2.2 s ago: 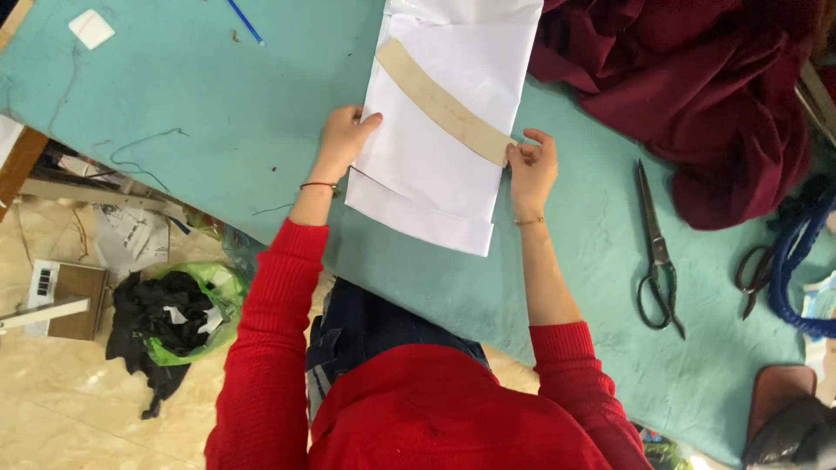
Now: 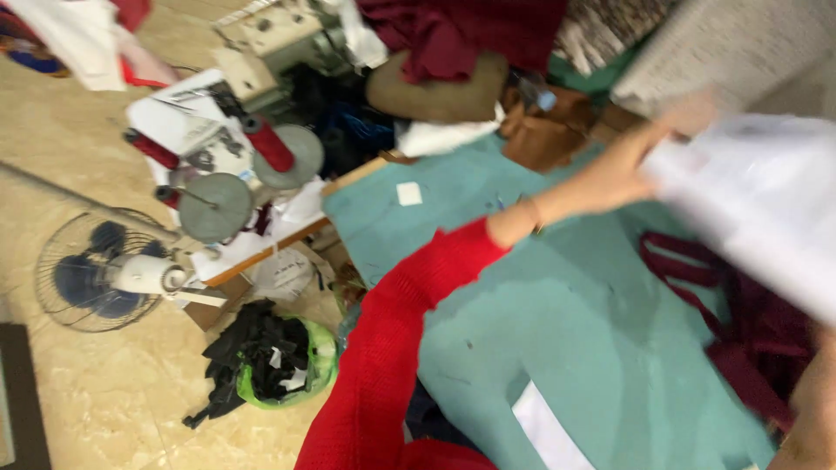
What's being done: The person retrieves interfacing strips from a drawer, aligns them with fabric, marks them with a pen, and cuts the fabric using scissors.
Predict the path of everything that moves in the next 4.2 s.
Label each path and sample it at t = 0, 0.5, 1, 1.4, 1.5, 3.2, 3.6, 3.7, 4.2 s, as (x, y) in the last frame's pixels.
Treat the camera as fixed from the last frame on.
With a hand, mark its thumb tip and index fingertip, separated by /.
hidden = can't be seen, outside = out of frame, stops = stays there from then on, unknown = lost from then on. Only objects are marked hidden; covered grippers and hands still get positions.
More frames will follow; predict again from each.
white interfacing sheet: (758, 202) (604, 319) (625, 294) (622, 299) (622, 299) hidden hidden hidden hidden
left hand: (676, 191)/(691, 126) (536, 305)/(512, 299) (577, 237)/(581, 210) (571, 334)/(609, 294) (566, 331)/(613, 307) unknown
right hand: (778, 318)/(797, 299) (650, 381)/(670, 384) (581, 328)/(600, 297) (587, 340)/(601, 308) (589, 352)/(603, 322) unknown

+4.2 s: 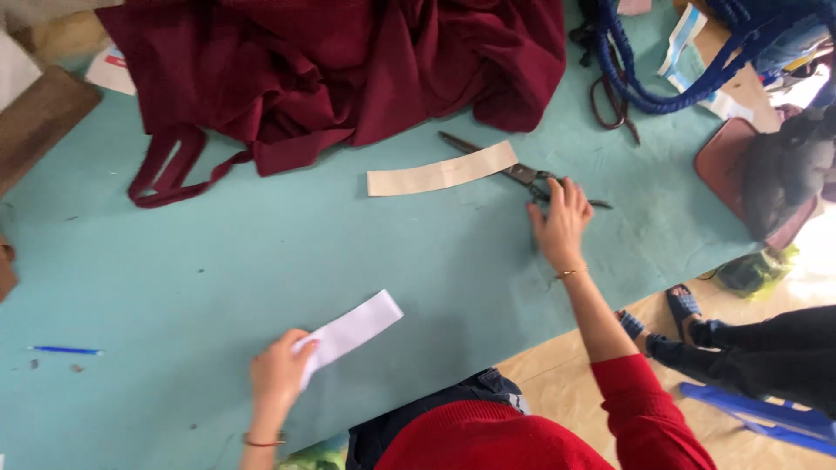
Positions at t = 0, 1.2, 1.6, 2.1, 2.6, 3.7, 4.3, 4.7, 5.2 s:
beige curved pattern template: (443, 175) (443, 175) (434, 182) (427, 198) (310, 238) outside stops
white curved interfacing strip: (346, 334) (204, 317) (209, 301) (184, 295) outside outside stops
large black tailor scissors: (528, 178) (606, 81) (615, 105) stops
maroon fabric: (346, 72) (346, 72) (346, 72) (346, 72) (346, 72) (388, 45) (357, 69) (357, 90) (364, 100)
left hand: (312, 342)/(304, 341) (197, 339)/(197, 343) (204, 337)/(196, 336) (144, 339)/(141, 345) outside (141, 295)/(114, 274) (96, 257)/(102, 235) (95, 230)/(104, 220) (274, 252)/(218, 203)
right hand: (529, 206)/(550, 183) (588, 93)/(606, 79) (441, 194)/(438, 164) (423, 196)/(431, 177) (312, 221)/(320, 209) (223, 131)/(240, 75) (174, 190)/(152, 182) (261, 165)/(223, 101) (329, 195)/(328, 184)

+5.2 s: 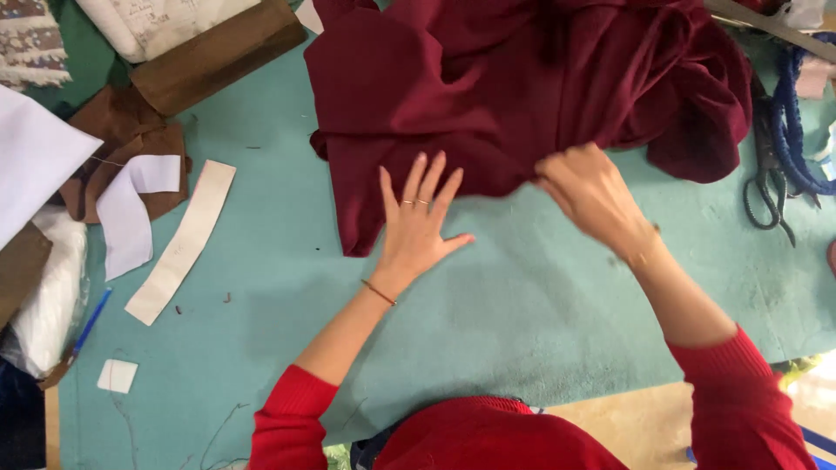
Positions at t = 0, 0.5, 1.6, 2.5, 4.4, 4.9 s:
maroon fabric: (522, 98) (529, 168) (493, 179) (522, 201) (493, 187) (500, 201)
left hand: (464, 227)/(455, 167) (360, 231)/(353, 227) (502, 328)/(509, 317) (300, 326)/(314, 298) (486, 262)/(504, 239) (257, 254)/(233, 249)
right hand: (540, 186)/(541, 176) (636, 344)/(615, 304) (619, 287)/(602, 268) outside (769, 190)/(815, 154) (740, 192)/(782, 144)

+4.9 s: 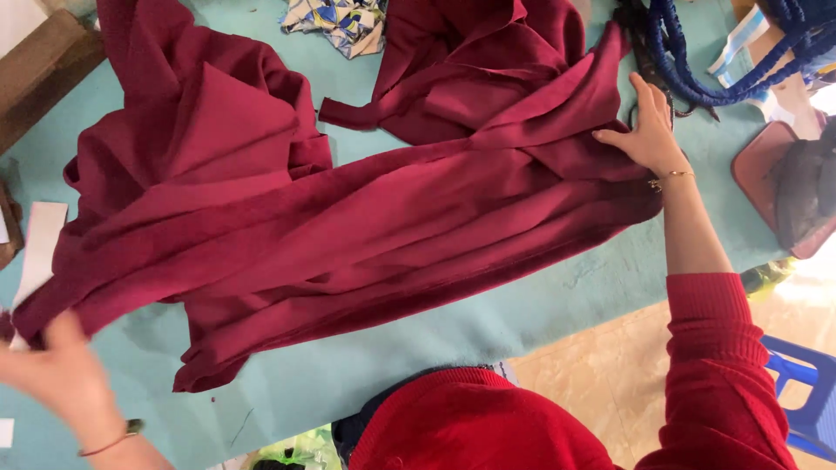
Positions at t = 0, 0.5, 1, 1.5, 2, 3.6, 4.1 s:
maroon fabric: (366, 189) (361, 196) (355, 201) (347, 197) (360, 210) (410, 202) (246, 232)
left hand: (50, 309)/(16, 310) (407, 272)/(372, 192) (382, 223)/(372, 212) (198, 257)/(212, 235) (280, 326)/(265, 347) (469, 254)/(450, 241) outside/(3, 373)
right hand: (597, 135)/(632, 75) (506, 198)/(492, 191) (569, 149)/(555, 125) (626, 191)/(595, 182) (576, 231)/(565, 219) (722, 210)/(735, 227) (521, 116)/(519, 68)

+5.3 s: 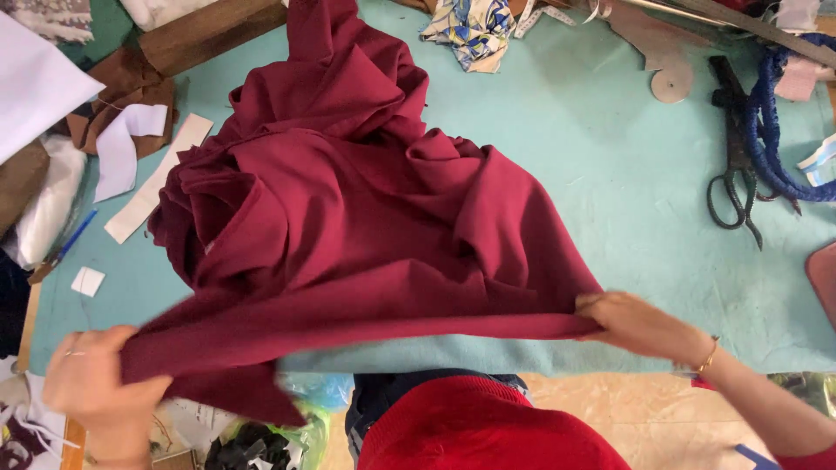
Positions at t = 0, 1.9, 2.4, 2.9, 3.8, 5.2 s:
maroon fabric: (353, 222) (378, 158) (392, 198) (370, 205) (353, 219) (364, 230)
right hand: (577, 336)/(567, 319) (520, 323)/(517, 307) (515, 254)/(511, 238) (588, 204)/(596, 188) (562, 279)/(548, 269) (523, 306)/(562, 268)

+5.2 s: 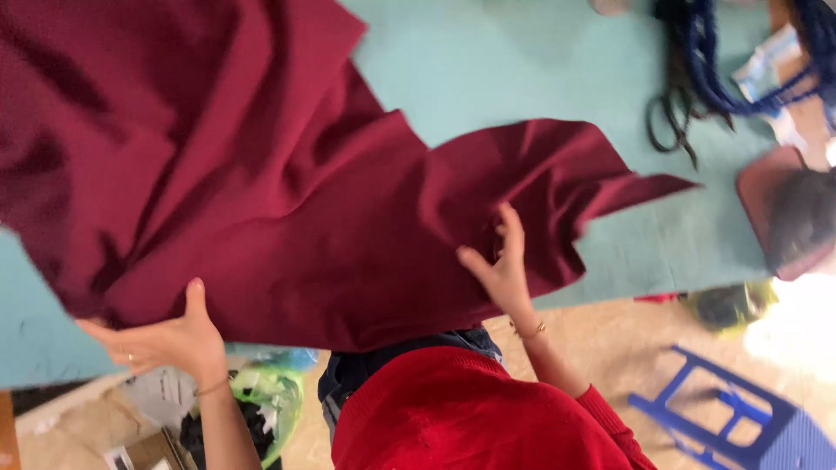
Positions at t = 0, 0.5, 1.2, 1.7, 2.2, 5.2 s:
maroon fabric: (287, 189) (297, 166) (292, 146) (330, 126) (373, 89) (324, 50)
left hand: (199, 282)/(85, 325) (431, 314)/(419, 260) (160, 248)/(73, 244) (367, 283)/(365, 248) (305, 196)/(279, 155) (46, 244)/(45, 221)
right hand: (466, 253)/(503, 209) (457, 188)/(477, 169) (359, 121)/(379, 42) (493, 42)/outside (559, 17)/outside (690, 30)/(641, 39)

